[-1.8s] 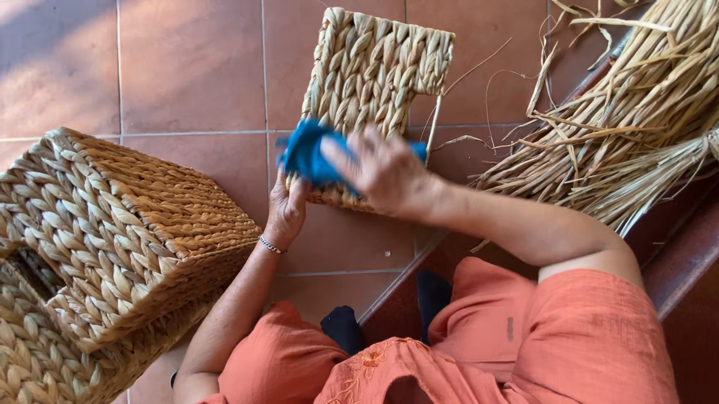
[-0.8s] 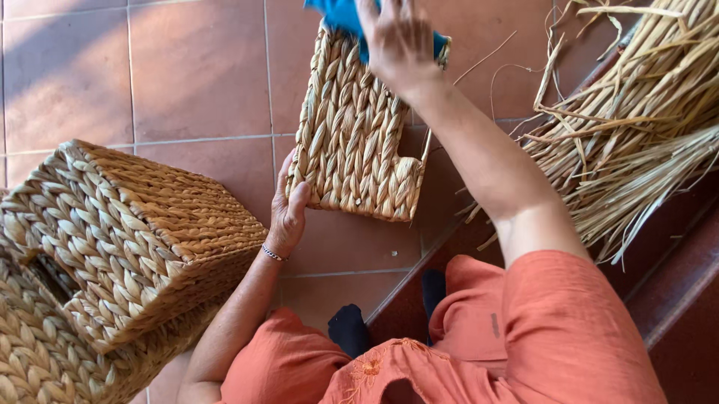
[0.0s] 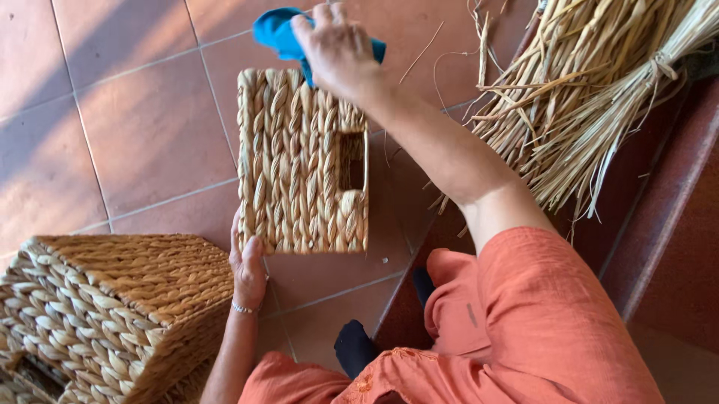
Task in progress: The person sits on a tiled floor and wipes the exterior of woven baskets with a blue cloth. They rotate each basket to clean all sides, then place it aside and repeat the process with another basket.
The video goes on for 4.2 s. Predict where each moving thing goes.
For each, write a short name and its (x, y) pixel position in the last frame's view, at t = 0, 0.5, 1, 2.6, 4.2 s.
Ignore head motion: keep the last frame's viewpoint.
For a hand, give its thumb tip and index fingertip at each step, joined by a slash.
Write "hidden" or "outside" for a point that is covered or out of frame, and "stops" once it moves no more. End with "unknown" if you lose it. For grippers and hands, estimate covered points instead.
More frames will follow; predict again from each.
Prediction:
small woven basket: (303, 163) (297, 213) (293, 178) (289, 202) (316, 186)
blue cloth: (294, 36) (312, 108) (266, 169) (307, 86) (282, 131)
left hand: (253, 240)/(244, 210) (241, 288)/(257, 268) (226, 272)/(246, 247) (214, 309)/(247, 287) (278, 263)/(254, 251)
right hand: (311, 56)/(297, 30) (330, 122)/(308, 105) (300, 185)/(272, 158) (322, 100)/(312, 71) (293, 162)/(269, 149)

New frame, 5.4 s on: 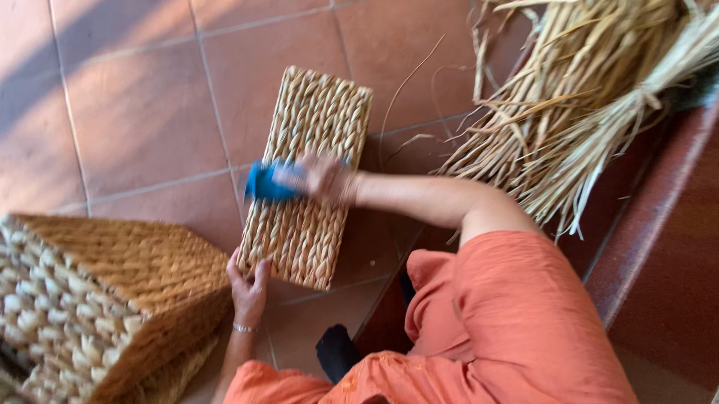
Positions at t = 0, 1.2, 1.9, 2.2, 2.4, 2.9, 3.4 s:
small woven basket: (307, 177) (311, 197) (303, 186) (305, 185) (304, 187) (304, 185) (289, 198)
blue cloth: (273, 182) hidden (298, 86) (245, 276) (256, 151) (253, 252) (317, 96)
left hand: (263, 264)/(241, 249) (268, 256)/(243, 243) (258, 270)/(237, 256) (258, 276)/(240, 260) (258, 274)/(237, 258) (253, 268)/(230, 252) (244, 270)/(221, 256)

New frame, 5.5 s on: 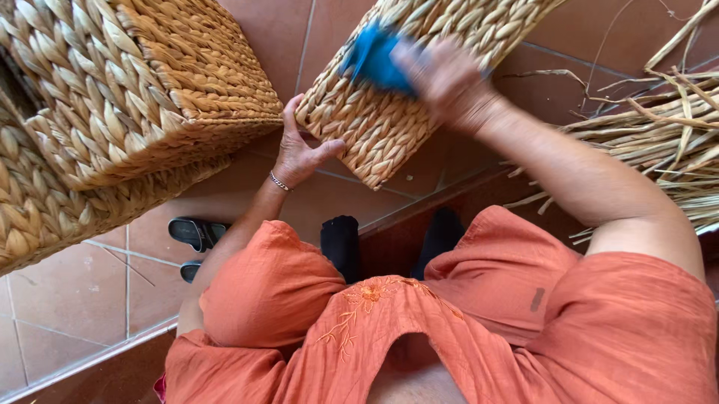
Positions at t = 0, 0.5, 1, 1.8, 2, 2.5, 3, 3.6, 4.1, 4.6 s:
small woven basket: (416, 73) (407, 73) (389, 44) (372, 30) (358, 34) outside (377, 22) (376, 27) (376, 17) (377, 25)
blue cloth: (384, 61) (423, 34) outside (378, 33) outside outside (314, 114) outside (282, 83) outside
left hand: (339, 145)/(303, 96) (327, 151)/(304, 118) (316, 122)/(301, 94) (284, 16)/outside (273, 35)/outside (264, 68)/(232, 11) (267, 83)/(262, 38) (274, 80)/(270, 34) (264, 71)/(275, 43) (276, 77)/(271, 34)

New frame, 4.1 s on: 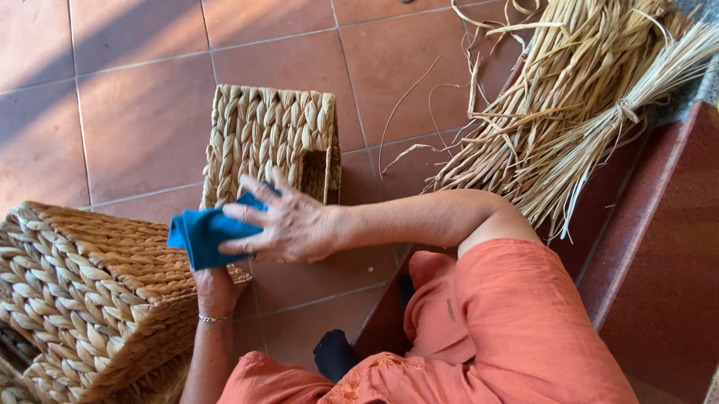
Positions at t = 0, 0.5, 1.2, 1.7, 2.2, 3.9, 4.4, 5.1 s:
small woven basket: (272, 174) (272, 177) (280, 177) (283, 171) (279, 176) (292, 186) (269, 189) (268, 193)
blue cloth: (213, 233) (228, 70) (233, 155) (238, 221) hidden (273, 131) (242, 110) (228, 77)
left hand: (209, 241)/(212, 221) (217, 239)/(206, 216) (226, 225)/(217, 201) (215, 226)/(212, 201) (212, 231)/(210, 206) (248, 199)/(220, 170) (214, 217)/(205, 192) (201, 218)/(207, 201)
right hand: (255, 270)/(221, 257) (261, 88)/(226, 81) unknown

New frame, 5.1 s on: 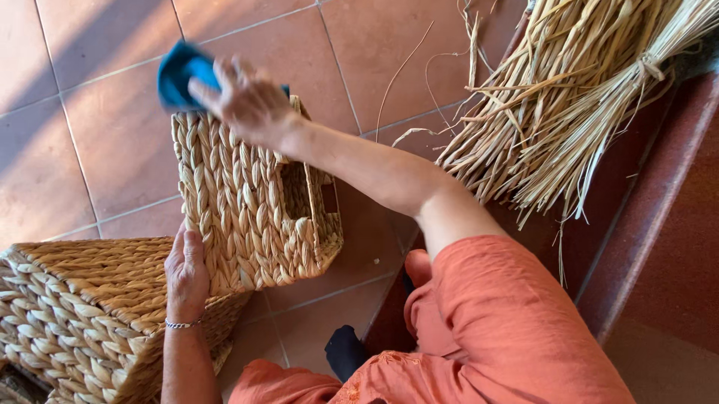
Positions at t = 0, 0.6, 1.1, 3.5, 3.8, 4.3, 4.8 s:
small woven basket: (256, 196) (258, 199) (259, 267) (303, 217) (299, 188) stops
blue cloth: (191, 79) (203, 151) (276, 158) hidden (265, 256) (258, 161) (281, 114)
left hand: (189, 233)/(195, 213) (199, 233)/(200, 212) (209, 329)/(222, 326) (260, 291)/(255, 282) (257, 290)/(254, 278) (255, 277)/(251, 268) (254, 273)/(251, 263)
right hand: (219, 100)/(197, 89) (238, 156)/(208, 153) (283, 161)/(268, 147) unknown

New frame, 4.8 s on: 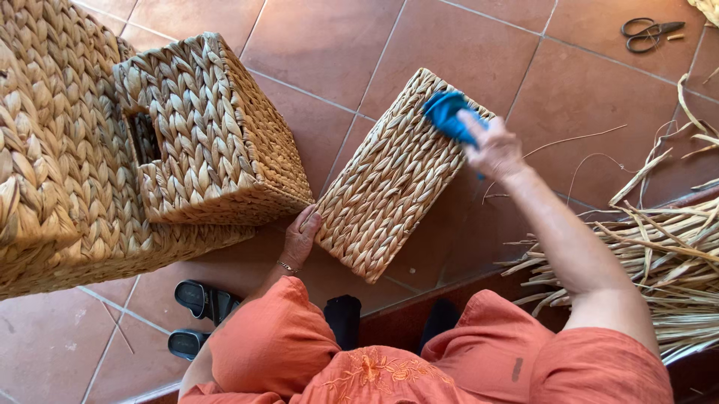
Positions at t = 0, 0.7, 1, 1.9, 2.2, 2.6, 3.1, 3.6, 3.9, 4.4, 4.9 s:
small woven basket: (402, 176) (405, 164) (404, 164) (406, 161) (406, 163) (407, 164) (401, 168) (404, 168) (401, 183) (388, 200) (383, 212)
blue cloth: (453, 117) (415, 110) (368, 141) (339, 233) (417, 161) (374, 174) (435, 82) (332, 254) (462, 124) (357, 255) (395, 177)
left hand: (317, 214)/(318, 203) (318, 198)/(325, 191) (308, 200)/(325, 197) (308, 203)/(324, 200) (323, 214)/(325, 202) (314, 208)/(318, 198) (311, 210)/(323, 203) (307, 216)/(318, 209) (306, 219)/(315, 211) (302, 229)/(312, 220) (301, 230)/(313, 222)
right hand: (462, 150)/(454, 115) (440, 136)/(420, 108) (384, 177)/(372, 154) (376, 246)/(351, 233) (451, 186)/(424, 162) (399, 205)/(382, 180) (441, 117)/(436, 79) (369, 256)/(343, 248) (469, 147)/(467, 121) (389, 266)/(368, 261) (418, 200)/(396, 171)

